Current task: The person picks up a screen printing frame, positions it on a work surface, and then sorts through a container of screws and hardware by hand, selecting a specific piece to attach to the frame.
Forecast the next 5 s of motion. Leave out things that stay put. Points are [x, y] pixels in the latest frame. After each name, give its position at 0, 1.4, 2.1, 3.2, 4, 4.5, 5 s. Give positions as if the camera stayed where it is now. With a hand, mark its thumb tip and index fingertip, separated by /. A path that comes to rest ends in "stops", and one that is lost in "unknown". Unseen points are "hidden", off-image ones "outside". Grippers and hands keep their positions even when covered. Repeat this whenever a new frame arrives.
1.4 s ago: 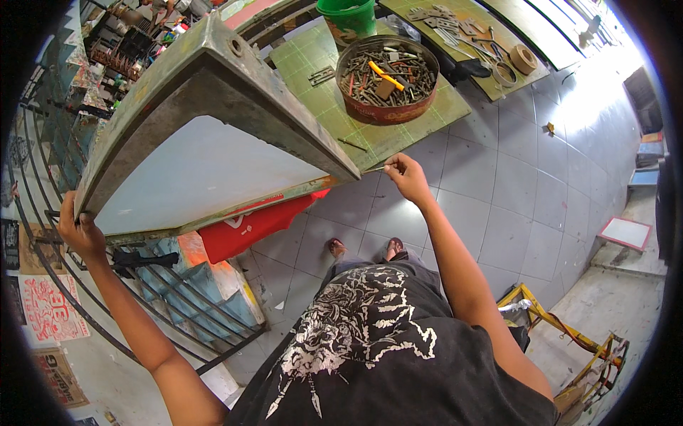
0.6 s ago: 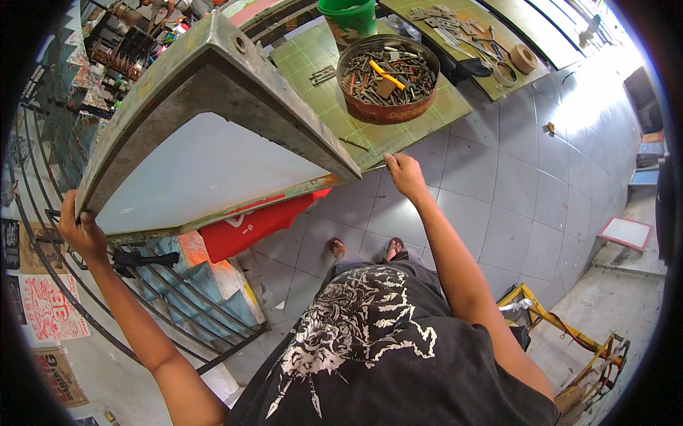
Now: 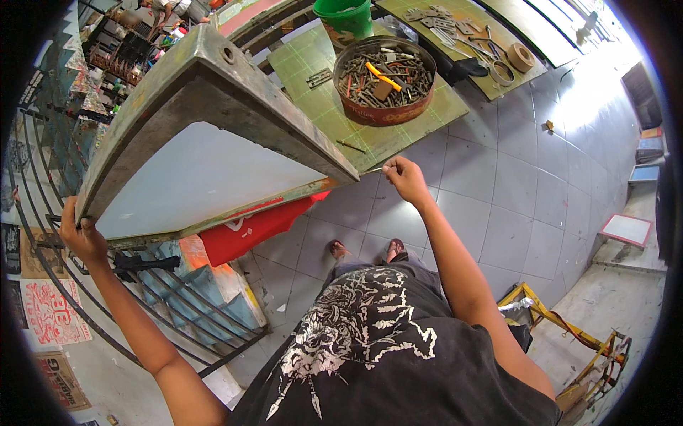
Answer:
metal screen printing frame: [205, 165] [208, 166] [193, 173] [190, 179] [181, 190] [185, 181] [185, 181]
long metal bolt: [372, 170] hidden [373, 177] stops
long metal bolt with nut: [350, 146] [352, 146] [332, 64] [307, 42] [322, 49] [311, 41] [311, 41]
left hand: [85, 221]/[79, 198] [86, 217]/[84, 203] [95, 213]/[89, 208] [102, 220]/[91, 204] [98, 224]/[90, 213] [99, 218]/[91, 211] [99, 216]/[91, 205]
right hand: [386, 161]/[388, 175] [364, 151]/[370, 147] [397, 64]/[401, 49] outside/[375, 2] [381, 26]/[393, 37] [386, 8]/[391, 19] [374, 21]/[382, 14]

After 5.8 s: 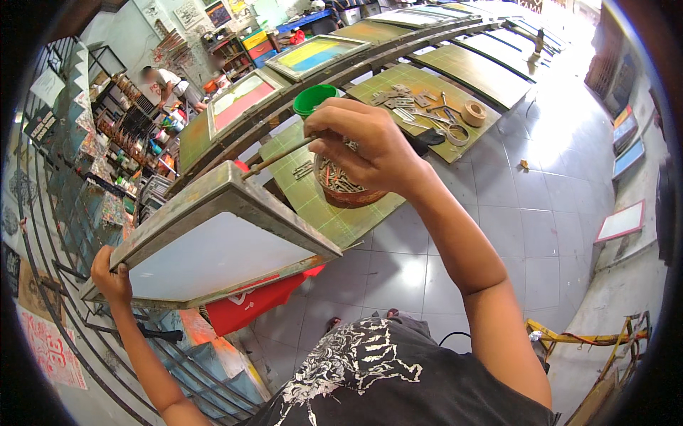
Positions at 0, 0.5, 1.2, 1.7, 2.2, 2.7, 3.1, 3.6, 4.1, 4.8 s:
metal screen printing frame: [213, 245] [212, 239] [203, 281] [202, 293] [206, 235] [196, 235] [190, 243] stops
long metal bolt: [353, 246] [351, 243] [348, 259] [346, 270] [351, 244] [334, 252] [329, 260] hidden hidden hidden
long metal bolt with nut: [277, 157] [277, 145] hidden hidden [259, 164] [314, 116] [311, 121] [306, 120] stops
Y-shaped socket wrench: [445, 105] [445, 105] [444, 109] [442, 91] [440, 113] [416, 117] [399, 93] [391, 79] [393, 87] [403, 89]
left hand: [124, 264]/[110, 257] [123, 250]/[114, 247] [112, 268]/[105, 252] [107, 267]/[107, 258] [129, 233]/[109, 224] [145, 229]/[117, 223] [145, 233]/[119, 230] unknown
right hand: [315, 145]/[315, 135] [319, 118]/[321, 126] [447, 113]/[443, 111] [443, 93]/[442, 90] [433, 107]/[425, 108] [408, 114]/[410, 108] [391, 87]/[396, 81] [383, 76]/[387, 70] [384, 85]/[373, 79] [408, 79]/[407, 72]

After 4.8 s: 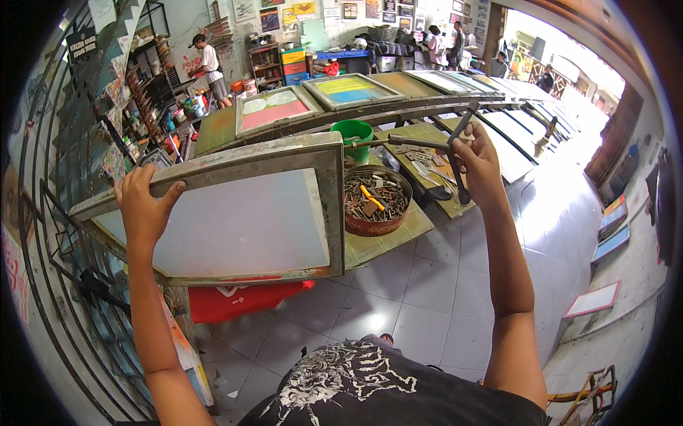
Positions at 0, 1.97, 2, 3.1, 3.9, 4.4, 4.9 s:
Y-shaped socket wrench: [450, 146] [438, 140] [438, 141] [442, 135] [434, 140] [436, 130] [437, 142]
right hand: [456, 140]/[456, 135] [435, 145]/[436, 161] [434, 143]/[437, 166] [438, 142]/[437, 135] [439, 139]/[430, 126] [438, 113]/[446, 142] [439, 137]/[430, 114]

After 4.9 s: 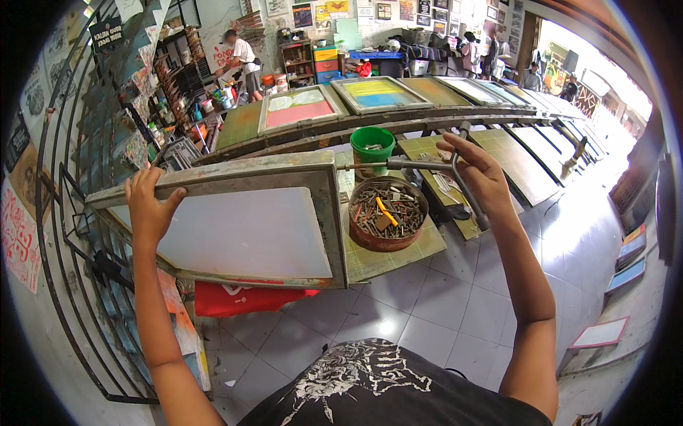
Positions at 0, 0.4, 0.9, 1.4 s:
left hand: [188, 191]/[159, 178] [187, 190]/[160, 177] [186, 188]/[162, 172] [257, 192]/[235, 154]
right hand: [455, 162]/[448, 135] [448, 174]/[449, 173] [445, 154]/[436, 170] [449, 157]/[426, 174]

